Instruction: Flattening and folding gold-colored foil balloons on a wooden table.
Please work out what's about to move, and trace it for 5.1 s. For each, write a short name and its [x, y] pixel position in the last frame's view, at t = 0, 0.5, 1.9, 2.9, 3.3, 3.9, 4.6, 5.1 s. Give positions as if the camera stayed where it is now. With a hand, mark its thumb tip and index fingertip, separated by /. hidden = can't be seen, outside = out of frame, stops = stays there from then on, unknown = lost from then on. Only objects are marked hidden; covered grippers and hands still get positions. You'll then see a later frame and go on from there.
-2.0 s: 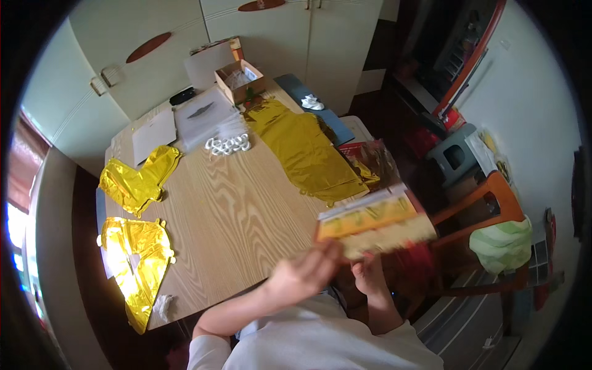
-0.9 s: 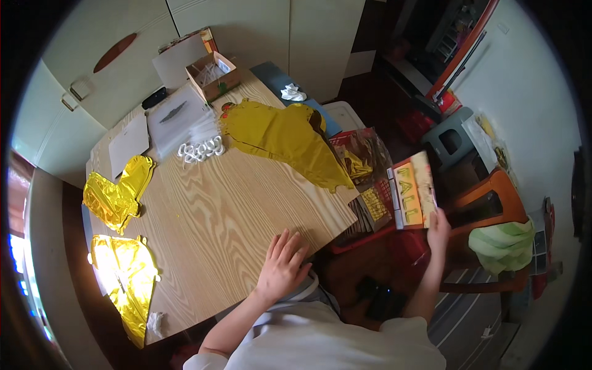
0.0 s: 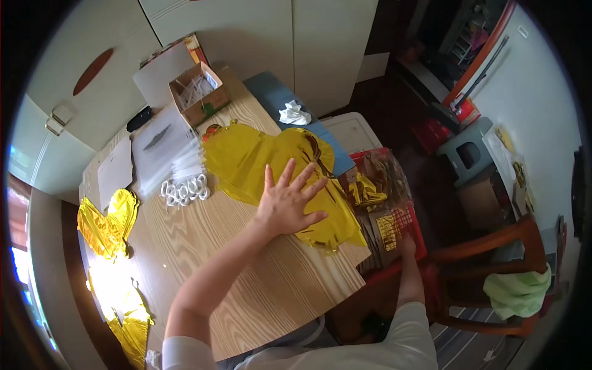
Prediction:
gold foil letter F balloon: [282, 176] [279, 177] [294, 169] [303, 189] [284, 209] [279, 203] [290, 196] [287, 191]
left hand: [325, 214]/[323, 177] [305, 222]/[313, 185] [319, 239]/[316, 189] [262, 169]/[257, 165] [282, 199]/[268, 190] [316, 257]/[311, 260] [335, 263]/[338, 240] [315, 259]/[326, 236]
right hand: [396, 235]/[405, 234] [392, 231]/[398, 238] [385, 204]/[380, 192] [370, 229]/[387, 200] [325, 264]/[342, 232] [341, 259]/[371, 233] [395, 233]/[400, 218] [372, 224]/[376, 205]

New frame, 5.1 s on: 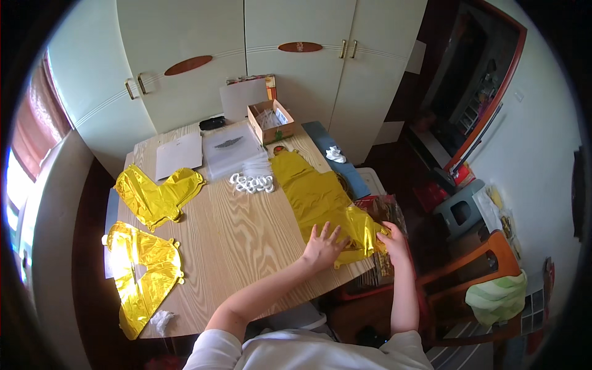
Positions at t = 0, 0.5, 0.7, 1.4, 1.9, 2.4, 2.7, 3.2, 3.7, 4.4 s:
left hand: [338, 251]/[348, 236] [355, 261]/[359, 243] [361, 263]/[361, 237] [326, 236]/[325, 220] [339, 238]/[332, 217] [290, 298]/[292, 293] [220, 347]/[226, 347] [190, 341]/[187, 343] [169, 340]/[171, 337] [145, 313]/[137, 305]
right hand: [378, 233]/[381, 223] [392, 235]/[390, 232] [388, 238]/[389, 230] [366, 237]/[374, 226] [374, 233]/[385, 223] [294, 261]/[283, 264] [205, 298]/[198, 289] [198, 259]/[191, 244] [215, 347]/[199, 329] [184, 274]/[176, 267]

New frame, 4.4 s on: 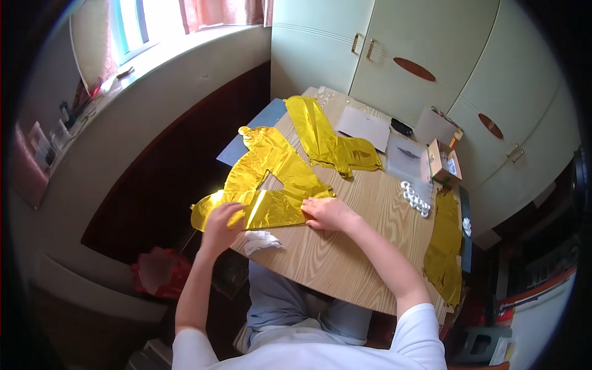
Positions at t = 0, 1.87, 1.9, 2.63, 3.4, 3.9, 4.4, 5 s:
gold foil letter A balloon: [266, 185] [211, 150] [208, 146] [175, 84] [180, 61] [304, 116] [359, 259] [367, 255]
left hand: [242, 220]/[242, 208] [185, 115]/[179, 119] [182, 111]/[177, 114] [148, 46]/[141, 54] [151, 15]/[144, 22] [319, 152]/[333, 139] [427, 246]/[423, 225] [368, 256]/[363, 244]
right hand: [309, 220]/[306, 208] [299, 219]/[294, 205] [299, 218]/[294, 205] [297, 219]/[292, 205] [298, 219]/[293, 205] [322, 220]/[319, 198] [391, 257]/[387, 246] [394, 248]/[388, 237]

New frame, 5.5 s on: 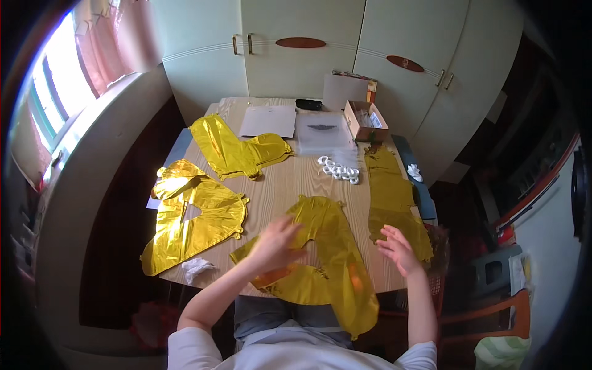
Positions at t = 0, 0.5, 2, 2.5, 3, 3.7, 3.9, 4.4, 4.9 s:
gold foil letter F balloon: [392, 199] [392, 199] [392, 199] [394, 201] [391, 199] [414, 156] [359, 219] [302, 242] [316, 247]
gold foil letter A balloon: [319, 259] [308, 245] [311, 221] [254, 249] stops
left hand: [304, 253]/[301, 224] [262, 245]/[258, 226] [300, 234]/[299, 207] [336, 239]/[339, 217] [381, 244]/[389, 227] [355, 184]/[366, 190] [304, 168]/[328, 170] [300, 218]/[294, 199] [267, 261]/[281, 249]
right hand: [388, 235]/[383, 226] [325, 254]/[326, 229] outside [380, 227]/[385, 214] [414, 199]/[406, 206] [398, 184]/[397, 178] [343, 255]/[343, 245] [306, 276]/[312, 271] [306, 276]/[312, 271]

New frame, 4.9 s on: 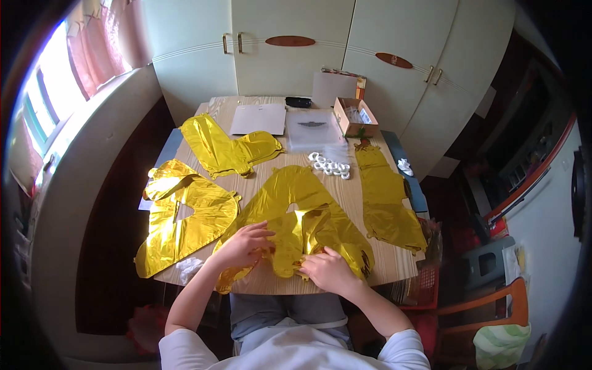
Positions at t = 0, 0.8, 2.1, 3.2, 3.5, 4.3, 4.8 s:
gold foil letter F balloon: [310, 242] [312, 225] [304, 227] stops
left hand: [261, 258]/[275, 245] [291, 209]/[287, 183] [284, 225]/[279, 197] [223, 179]/[221, 170] [213, 174]/[212, 165] [209, 172]/[212, 159] [211, 173]/[211, 167]
right hand: [301, 271]/[307, 266] [334, 243]/[339, 220] [337, 256]/[339, 232] [245, 178]/[244, 164] [229, 171]/[227, 163] [234, 168]/[232, 169] [233, 171]/[232, 169]

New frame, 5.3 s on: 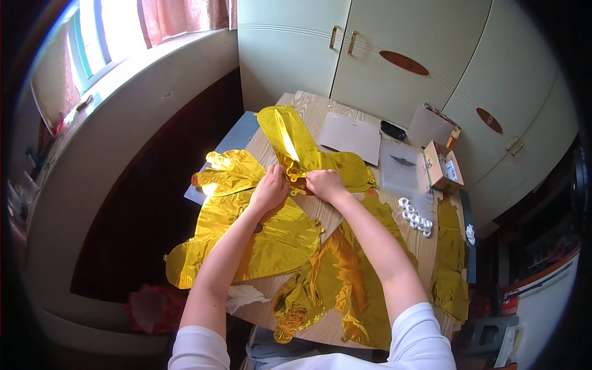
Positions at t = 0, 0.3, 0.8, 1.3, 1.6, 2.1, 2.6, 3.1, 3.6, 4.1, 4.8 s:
gold foil letter L balloon: [305, 155] [303, 152] [302, 151] [304, 147] [306, 148] [304, 133] [304, 117] [369, 72] [448, 109] [455, 187] [373, 302]
left hand: [285, 182]/[283, 169] [287, 184]/[287, 171] [288, 184]/[289, 170] [299, 189]/[306, 179] [306, 190]/[304, 185] [301, 171]/[299, 169] [312, 173]/[302, 150] [317, 172]/[301, 150] [310, 141]/[302, 132] [295, 132]/[293, 139] [344, 313]/[342, 298]
right hand: [307, 181]/[310, 180] [306, 177]/[309, 174] [309, 173]/[309, 172] [309, 170]/[310, 171] [311, 164]/[313, 164] [319, 141]/[321, 139] [335, 121]/[334, 119] [417, 59]/[417, 58] [487, 99]/[486, 95] [486, 185]/[487, 183] [374, 351]/[376, 349]

